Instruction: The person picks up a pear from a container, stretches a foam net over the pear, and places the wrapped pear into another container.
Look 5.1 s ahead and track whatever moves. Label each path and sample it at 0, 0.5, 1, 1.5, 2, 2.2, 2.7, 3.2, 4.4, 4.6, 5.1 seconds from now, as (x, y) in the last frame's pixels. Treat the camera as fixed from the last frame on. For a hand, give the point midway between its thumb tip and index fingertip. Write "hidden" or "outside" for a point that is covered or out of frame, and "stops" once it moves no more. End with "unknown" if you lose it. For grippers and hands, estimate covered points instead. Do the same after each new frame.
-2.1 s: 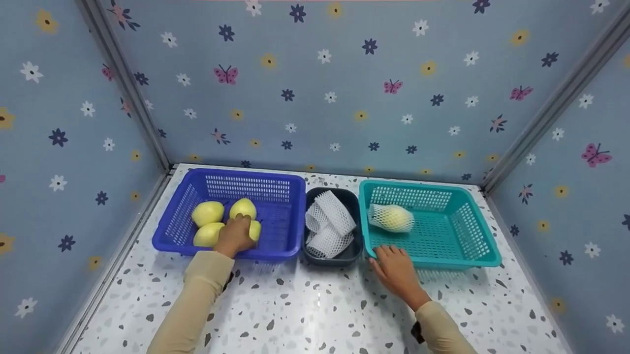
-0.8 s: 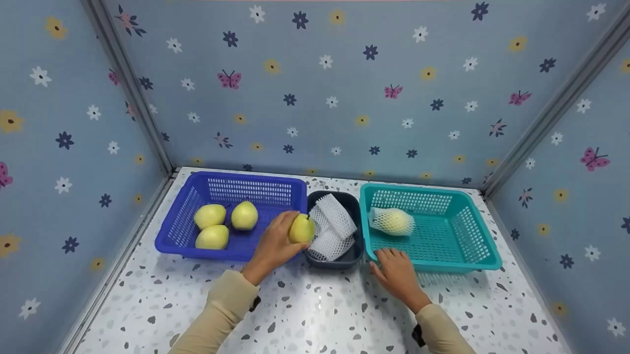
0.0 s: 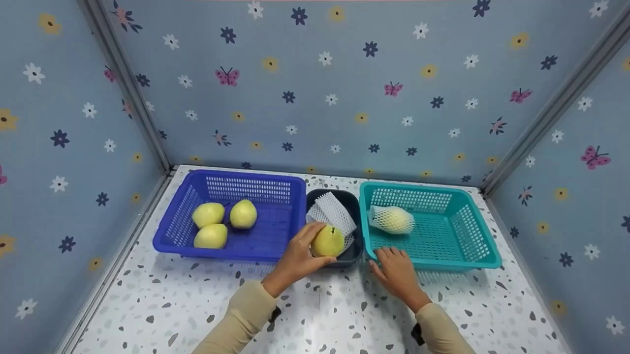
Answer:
yellow pear: (328, 242) (330, 244) (333, 248) (334, 251) (334, 259) (334, 263) (333, 275) (331, 282) (331, 290) stops
left hand: (325, 237) (327, 240) (329, 243) (330, 247) (331, 255) (331, 260) (330, 272) (327, 279) (326, 288) stops
right hand: (365, 252) (363, 243) (336, 238) (331, 243) (332, 250) (331, 254) (329, 266) (327, 274) (325, 283) (327, 276) (330, 239)

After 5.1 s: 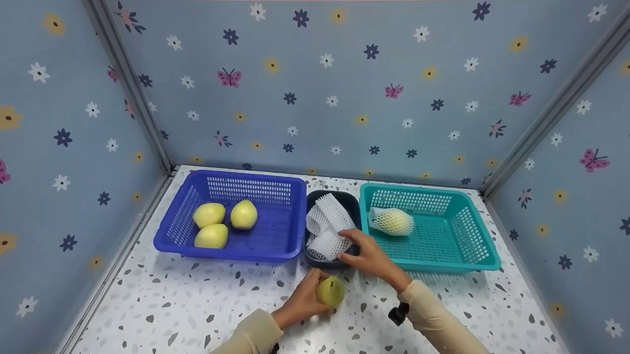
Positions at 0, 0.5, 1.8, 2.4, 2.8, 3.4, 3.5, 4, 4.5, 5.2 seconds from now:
white foam net: (336, 213) (335, 214) (331, 211) (334, 203) (337, 197) (344, 220) (345, 226) (344, 245) (344, 246) (345, 239)
left hand: (324, 289) (324, 289) (324, 290) (324, 289) (324, 290) (325, 289) (325, 289) (324, 289) (321, 271) (321, 250)
right hand: (330, 240) (329, 216) (331, 210) (335, 200) (336, 196) (344, 220) (345, 224) (346, 244) (346, 245) (346, 239)

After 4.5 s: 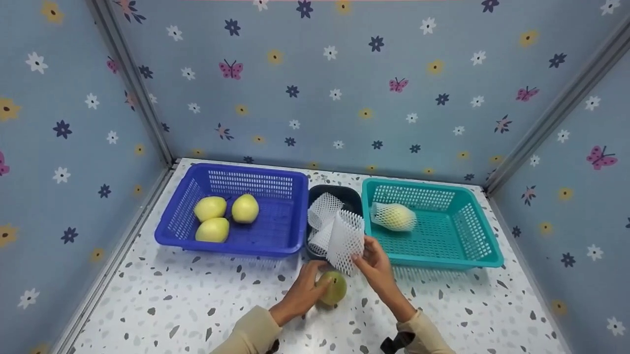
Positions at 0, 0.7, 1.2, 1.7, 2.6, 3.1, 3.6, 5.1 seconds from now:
white foam net: (345, 242) (347, 234) (342, 237) (340, 243) (341, 263) (337, 271) (334, 280) (331, 288)
left hand: (323, 266) (322, 246) (318, 234) (319, 234) (325, 247) (318, 250) (314, 259) (308, 273)
right hand: (348, 240) (348, 235) (340, 241) (347, 238) (339, 247) (338, 255) (337, 263) (339, 269)

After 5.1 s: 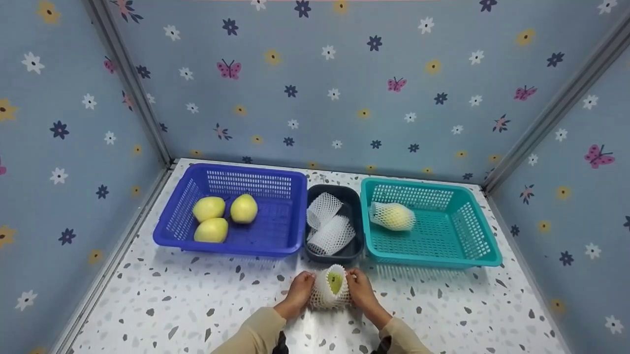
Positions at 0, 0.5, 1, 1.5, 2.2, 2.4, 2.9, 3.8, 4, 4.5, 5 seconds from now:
yellow pear: (331, 289) (332, 290) (331, 286) (332, 282) (332, 279) (331, 278) (328, 276) (333, 272) (339, 265) (376, 235) (399, 220)
white foam net: (330, 288) (332, 289) (331, 284) (331, 279) (333, 277) (331, 276) (329, 273) (333, 269) (339, 261) (376, 230) (397, 216)
left hand: (307, 273) (309, 273) (308, 264) (313, 264) (316, 261) (320, 260) (319, 257) (319, 259) (320, 260) (307, 250) (285, 232)
right hand: (338, 269) (339, 269) (338, 264) (336, 265) (332, 263) (331, 264) (341, 254) (324, 266) (331, 258) (367, 230) (389, 216)

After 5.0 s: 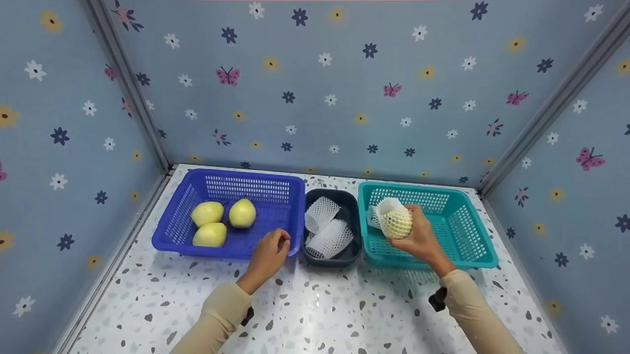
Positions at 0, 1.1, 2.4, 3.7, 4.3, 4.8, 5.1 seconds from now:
yellow pear: (396, 222) (386, 240) (390, 243) stops
white foam net: (394, 219) (383, 239) (386, 242) (391, 243) stops
left hand: (283, 235) (280, 240) (280, 242) (279, 241) (252, 227) (219, 221) (213, 227)
right hand: (386, 218) (378, 236) (374, 226) (361, 248) stops

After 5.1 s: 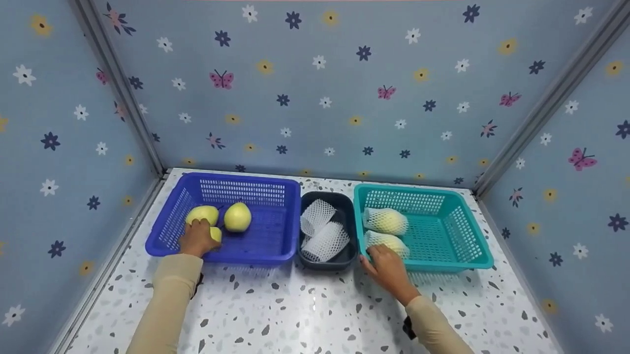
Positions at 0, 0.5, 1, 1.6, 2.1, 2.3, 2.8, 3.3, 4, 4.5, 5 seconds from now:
yellow pear: (207, 236) (207, 236) (209, 237) (215, 230) (224, 221) (234, 220) (260, 219) (287, 224) (307, 236) (312, 239) (318, 245)
left hand: (208, 231) (207, 233) (207, 233) (212, 226) (222, 216) (231, 214) (256, 213) (282, 218) (303, 230) (306, 233) (314, 239)
right hand: (357, 251) (357, 251) (357, 251) (358, 251) (357, 251) (357, 251) (357, 251) (357, 251) (357, 246) (334, 233) (317, 236)

